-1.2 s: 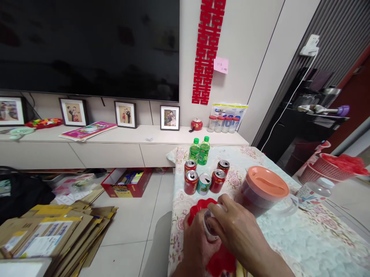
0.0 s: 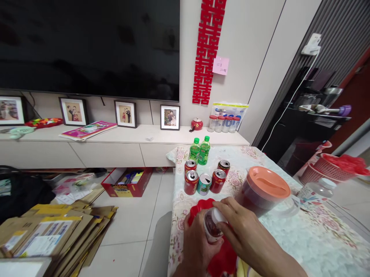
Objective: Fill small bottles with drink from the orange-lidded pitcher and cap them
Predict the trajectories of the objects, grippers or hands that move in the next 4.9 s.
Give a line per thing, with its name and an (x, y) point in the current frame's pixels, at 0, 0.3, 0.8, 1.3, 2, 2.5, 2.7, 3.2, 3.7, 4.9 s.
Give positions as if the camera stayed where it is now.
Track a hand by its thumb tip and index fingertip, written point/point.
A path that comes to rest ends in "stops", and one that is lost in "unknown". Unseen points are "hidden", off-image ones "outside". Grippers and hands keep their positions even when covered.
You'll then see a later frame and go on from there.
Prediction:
yellow cloth: (243, 270) (243, 270) (243, 270) (243, 270) (243, 270) (243, 270) (243, 270) (252, 267) (263, 264) (228, 236)
left hand: (213, 234)/(212, 213) (213, 234)/(212, 213) (214, 233)/(211, 214) (214, 232)/(212, 215) (214, 232)/(211, 213) (214, 230)/(213, 212) (214, 232)/(212, 212) (214, 236)/(210, 212) (216, 237)/(210, 212) (221, 235)/(214, 216)
right hand: (224, 220)/(215, 219) (221, 226)/(215, 211) (224, 221)/(213, 197) (225, 220)/(212, 198) (220, 220)/(212, 201) (220, 219)/(217, 201) (220, 220)/(219, 200) unknown

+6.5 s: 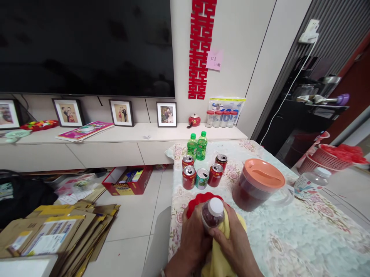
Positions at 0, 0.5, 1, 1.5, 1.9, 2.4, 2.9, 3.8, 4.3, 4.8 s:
yellow cloth: (221, 250) (222, 251) (219, 251) (221, 257) (223, 255) (220, 252) (221, 250) (220, 250) (220, 257) (233, 252)
left hand: (214, 226)/(212, 207) (211, 233)/(208, 203) (212, 221)/(212, 204) (210, 231)/(210, 206) (200, 237)/(206, 206) (214, 232)/(211, 208) (212, 233)/(210, 208) (213, 228)/(209, 210) (215, 233)/(209, 209) (227, 233)/(217, 213)
right hand: (213, 225)/(216, 202) (214, 230)/(212, 210) (216, 216)/(217, 198) (212, 231)/(212, 211) (212, 235)/(208, 217) (224, 225)/(224, 202) (227, 210)/(219, 200) (226, 215)/(222, 201) (222, 210)/(215, 208) (239, 221)/(237, 207)

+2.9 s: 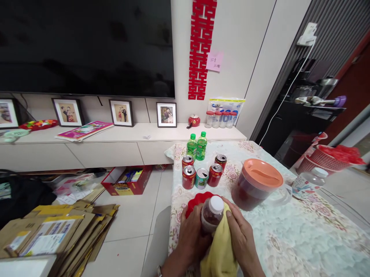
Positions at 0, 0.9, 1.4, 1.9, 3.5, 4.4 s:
small clear bottle with white cap: (211, 215) (209, 215) (210, 217) (218, 216) (224, 237) (224, 230)
yellow cloth: (220, 248) (219, 248) (220, 255) (231, 249) (250, 264) (241, 259)
left hand: (212, 232)/(209, 207) (213, 227)/(209, 210) (215, 232)/(209, 208) (226, 232)/(216, 212) outside/(221, 213) (238, 262)/(220, 213)
right hand: (227, 209)/(218, 199) (226, 214)/(221, 201) (221, 209)/(214, 208) (238, 219)/(236, 206) (236, 211)/(228, 202) (231, 245)/(229, 207)

